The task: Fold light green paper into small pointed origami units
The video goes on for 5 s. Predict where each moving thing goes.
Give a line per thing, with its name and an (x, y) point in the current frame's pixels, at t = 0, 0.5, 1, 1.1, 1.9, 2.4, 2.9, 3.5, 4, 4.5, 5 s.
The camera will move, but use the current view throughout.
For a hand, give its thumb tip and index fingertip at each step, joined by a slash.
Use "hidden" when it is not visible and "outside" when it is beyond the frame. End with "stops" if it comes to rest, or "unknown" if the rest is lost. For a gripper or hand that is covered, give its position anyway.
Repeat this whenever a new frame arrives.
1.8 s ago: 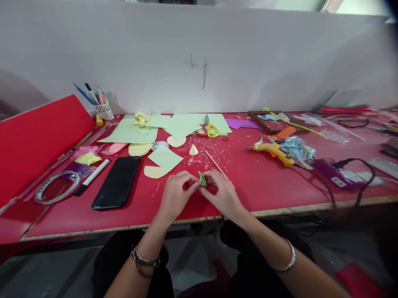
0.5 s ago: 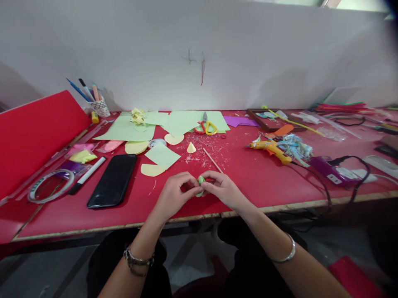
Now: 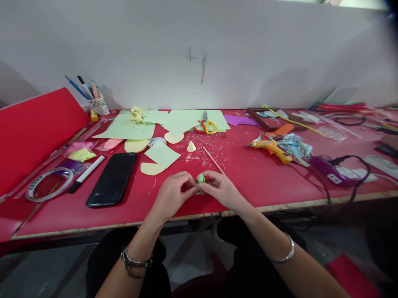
light green folded origami paper: (200, 180) (201, 183) (199, 183) (198, 183) (195, 183) (192, 184) (191, 179) (197, 170) (198, 173) (198, 185) (202, 174)
left hand: (199, 185)/(194, 191) (203, 186)/(192, 190) (199, 181)/(192, 186) (199, 181)/(191, 187) (193, 179)/(189, 184) (195, 185)/(191, 192) (185, 170)/(188, 178) (185, 187)/(193, 176) (190, 176)/(189, 174) (194, 187)/(196, 186) (201, 180)/(199, 172)
right hand: (198, 185)/(198, 182) (201, 183)/(200, 183) (202, 181)/(199, 180) (201, 182)/(198, 179) (205, 178)/(209, 182) (205, 188)/(191, 179) (204, 186)/(198, 185) (211, 176)/(209, 177) (204, 180)/(207, 180) (201, 189)/(197, 187) (204, 180)/(204, 176)

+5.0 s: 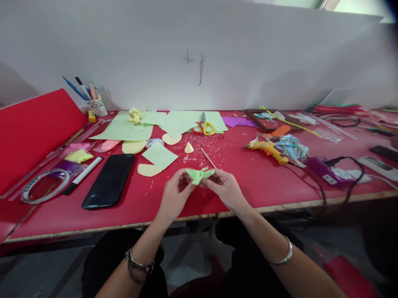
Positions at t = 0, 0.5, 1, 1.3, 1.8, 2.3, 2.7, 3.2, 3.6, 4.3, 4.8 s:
left hand: (198, 181)/(196, 174) (197, 183)/(197, 185) (198, 184)/(200, 177) (198, 185)/(200, 187) (200, 182)/(201, 190) (199, 181)/(199, 187) (198, 181)/(200, 183) (196, 179)/(202, 180) (195, 183)/(201, 180) (196, 183)/(200, 180) (201, 182)/(203, 184)
right hand: (201, 181)/(201, 177) (200, 182)/(199, 180) (201, 181)/(200, 182) (201, 182)/(201, 180) (202, 183)/(203, 168) (202, 180)/(200, 180) (202, 179)/(204, 173) (203, 179)/(203, 178) (204, 180)/(204, 178) (201, 183)/(205, 183) (202, 180)/(208, 183)

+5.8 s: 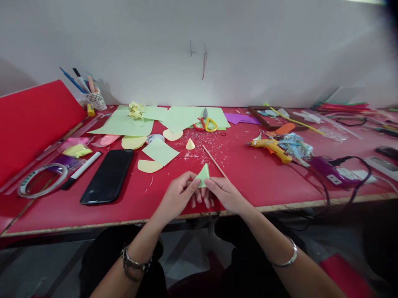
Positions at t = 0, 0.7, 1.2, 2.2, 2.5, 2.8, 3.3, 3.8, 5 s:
left hand: (202, 179)/(200, 188) (200, 179)/(201, 186) (206, 187)/(204, 183) (202, 187)/(201, 187) (202, 186)/(199, 174) (202, 185)/(196, 163) (203, 182)/(199, 185) (199, 182)/(198, 181) (199, 179)/(199, 183)
right hand: (204, 180)/(204, 196) (206, 181)/(207, 175) (207, 179)/(207, 179) (203, 185)/(206, 181) (204, 186)/(202, 181) (198, 197)/(201, 178) (208, 180)/(209, 169) (208, 181)/(210, 181) (208, 181)/(210, 182)

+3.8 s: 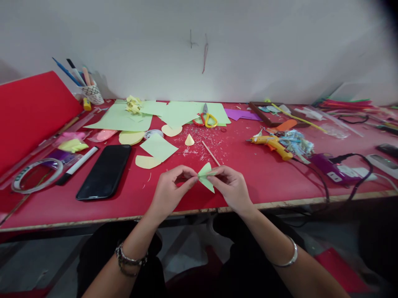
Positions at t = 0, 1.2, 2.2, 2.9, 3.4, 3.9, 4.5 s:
light green folded origami paper: (206, 176) (204, 178) (201, 181) (197, 176) (195, 184) (198, 185) (202, 182)
left hand: (197, 178)/(197, 178) (197, 176)/(198, 179) (199, 179)/(194, 187) (197, 175)/(193, 183) (199, 176)/(187, 190) (196, 172)/(194, 191) (201, 176)/(192, 192)
right hand: (207, 178)/(209, 177) (207, 177)/(209, 178) (200, 181)/(204, 187) (198, 188)/(204, 195) (199, 194)/(202, 197) (204, 187)/(199, 187) (203, 183)/(207, 186)

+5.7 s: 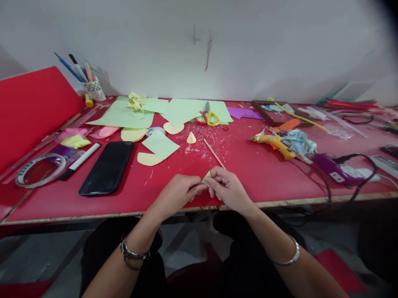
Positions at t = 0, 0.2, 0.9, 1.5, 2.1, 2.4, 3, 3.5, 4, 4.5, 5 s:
light green folded origami paper: (206, 179) (205, 178) (205, 175) (202, 181) (199, 177) (199, 182) (201, 184) (204, 188) (202, 183) (202, 185) (199, 188)
thin wooden stick: (218, 158) (218, 158) (218, 158) (218, 158) (218, 158) (218, 158) (209, 173) (208, 183) (201, 189) (201, 193) (199, 195)
left hand: (206, 186)/(198, 196) (205, 187)/(196, 197) (203, 180)/(193, 194) (203, 175)/(196, 189) (200, 174)/(197, 183) (195, 180)/(195, 185) (198, 179)/(205, 166) (200, 184)/(202, 186) (200, 192)/(202, 190) (200, 191)/(196, 193) (199, 190)/(199, 191)
right hand: (204, 178)/(209, 186) (203, 181)/(207, 185) (203, 181)/(205, 188) (201, 185)/(207, 198) (204, 179)/(205, 194) (217, 164)/(219, 159) (222, 171)/(216, 174) (213, 184)/(208, 186) (204, 191)/(204, 192) stops

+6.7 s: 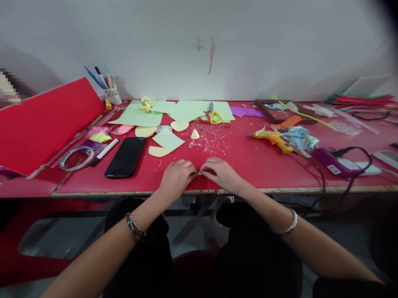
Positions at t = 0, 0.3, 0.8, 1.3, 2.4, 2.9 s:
thin wooden stick: (198, 174) (199, 174) (199, 172) (201, 170) (201, 164) (199, 165)
left hand: (198, 174)/(196, 175) (197, 173)/(194, 174) (199, 171)/(197, 172) (200, 171)/(197, 170) (200, 166)/(194, 171) (200, 168)/(197, 165)

